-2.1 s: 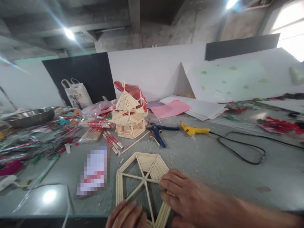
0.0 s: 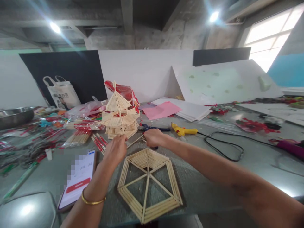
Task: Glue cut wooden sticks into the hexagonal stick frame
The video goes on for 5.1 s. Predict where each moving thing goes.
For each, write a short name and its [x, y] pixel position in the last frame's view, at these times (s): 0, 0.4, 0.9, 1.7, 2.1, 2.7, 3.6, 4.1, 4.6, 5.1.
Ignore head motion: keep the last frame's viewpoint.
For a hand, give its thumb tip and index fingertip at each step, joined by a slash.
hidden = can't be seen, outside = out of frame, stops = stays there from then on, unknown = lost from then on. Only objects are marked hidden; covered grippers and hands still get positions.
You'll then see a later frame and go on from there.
hexagonal wooden stick frame: [149, 181] [149, 181] [149, 181] [149, 181] [149, 181] [148, 183] [146, 158] [140, 167] [140, 166] [141, 160]
short wooden stick: [147, 134] [147, 127] [145, 131] [140, 136] [131, 132] [121, 129] [105, 124] [125, 137] stops
left hand: [124, 144]/[127, 143] [136, 139]/[135, 138] [130, 135]/[130, 134] [138, 140]/[141, 132] [132, 137]/[132, 134] [124, 129]/[128, 132] [112, 125]/[115, 126] [131, 140]/[128, 147] [130, 139]/[126, 145] [131, 138]/[127, 144]
right hand: [148, 145]/[147, 144] [149, 130]/[152, 133] [145, 132]/[146, 134] [144, 142]/[144, 142] [153, 137]/[156, 139] [164, 215]/[159, 206] [143, 130]/[147, 136] [137, 135]/[140, 142] [142, 131]/[148, 137] [152, 142]/[153, 145]

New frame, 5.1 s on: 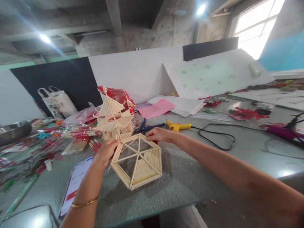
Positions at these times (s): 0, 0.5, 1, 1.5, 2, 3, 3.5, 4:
hexagonal wooden stick frame: [138, 160] [143, 159] [147, 162] [146, 163] [146, 164] [144, 166] stops
short wooden stick: [118, 139] [120, 138] [123, 145] hidden hidden [147, 178] stops
left hand: [124, 139]/[122, 145] [126, 142]/[124, 146] [128, 151]/[126, 156] [128, 139]/[129, 143] [130, 144]/[128, 149] [145, 177]/[150, 179] [141, 177]/[147, 182] [138, 178]/[142, 183]
right hand: [146, 142]/[148, 143] [147, 135]/[146, 137] [147, 138]/[147, 141] [146, 139]/[145, 143] [145, 140]/[145, 143] [140, 142]/[140, 146] stops

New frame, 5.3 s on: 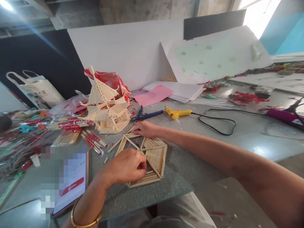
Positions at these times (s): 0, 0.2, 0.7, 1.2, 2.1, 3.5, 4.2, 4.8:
long wooden stick: [122, 139] [122, 139] [122, 139] [122, 139] [129, 127] [143, 121] [143, 124] [143, 125]
short wooden stick: [148, 172] [148, 172] [145, 163] [125, 139] [121, 141] [137, 141] [142, 142] [144, 143]
left hand: [140, 170]/[142, 175] [140, 170]/[143, 175] [139, 162]/[139, 167] [122, 143]/[121, 148] [121, 139]/[120, 142] [140, 138]/[137, 140] [145, 140]/[142, 141] [147, 140]/[142, 141]
right hand: [134, 133]/[133, 136] [135, 133]/[133, 136] [136, 132]/[133, 135] [138, 132]/[136, 135] [138, 128]/[132, 129] [142, 129]/[144, 130] [140, 132]/[143, 133] [140, 133]/[143, 133]

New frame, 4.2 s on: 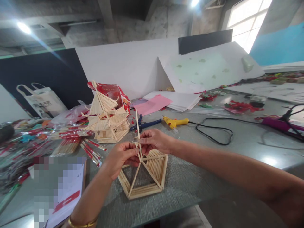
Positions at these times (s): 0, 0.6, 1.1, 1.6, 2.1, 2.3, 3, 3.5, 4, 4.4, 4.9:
long wooden stick: [139, 134] [139, 135] [139, 136] [138, 136] [141, 138] [138, 155] [174, 173] hidden hidden hidden [173, 166]
short wooden stick: [138, 153] [140, 154] [140, 154] [139, 155] [135, 161] [131, 158] [116, 150] [114, 156] stops
left hand: [141, 151]/[138, 151] [143, 150]/[139, 151] [143, 151]/[138, 152] [143, 152]/[138, 153] [141, 157]/[137, 157] [133, 152]/[131, 153] [112, 151]/[113, 153] [143, 171]/[145, 174] [149, 180]/[150, 185] [151, 180]/[151, 185] [151, 177]/[151, 180]
right hand: [136, 142]/[140, 143] [137, 143]/[140, 143] [137, 142]/[139, 145] [136, 143]/[139, 145] [146, 141]/[141, 141] [144, 148]/[147, 149] [157, 179]/[158, 185] [157, 179]/[160, 186] [158, 180]/[158, 185] [158, 180]/[159, 184] [159, 176]/[158, 179]

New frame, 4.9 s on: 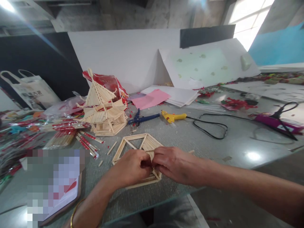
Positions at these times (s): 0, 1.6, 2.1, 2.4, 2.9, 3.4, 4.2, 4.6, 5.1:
blue-handled cutters: [142, 118] [138, 119] [146, 125] [151, 130] [150, 135] [150, 135] [148, 134] [146, 129] [140, 127]
long wooden stick: [172, 158] [109, 115] [117, 118] [127, 117] [132, 120] [135, 120] [135, 122] [134, 122] [130, 122]
left hand: [149, 168]/[149, 171] [112, 126]/[111, 127] [119, 128]/[118, 128] [126, 131]/[125, 132] [128, 133]/[128, 130] [131, 133]/[127, 125] [131, 132]/[125, 127] [131, 134]/[126, 128] [128, 133]/[123, 126]
right hand: [157, 167]/[156, 170] [140, 118]/[137, 113] [152, 131]/[152, 128] [159, 138]/[155, 134] [157, 143]/[157, 140] [158, 143]/[156, 142] [155, 140]/[157, 139] [152, 135]/[156, 134] [145, 134]/[150, 130]

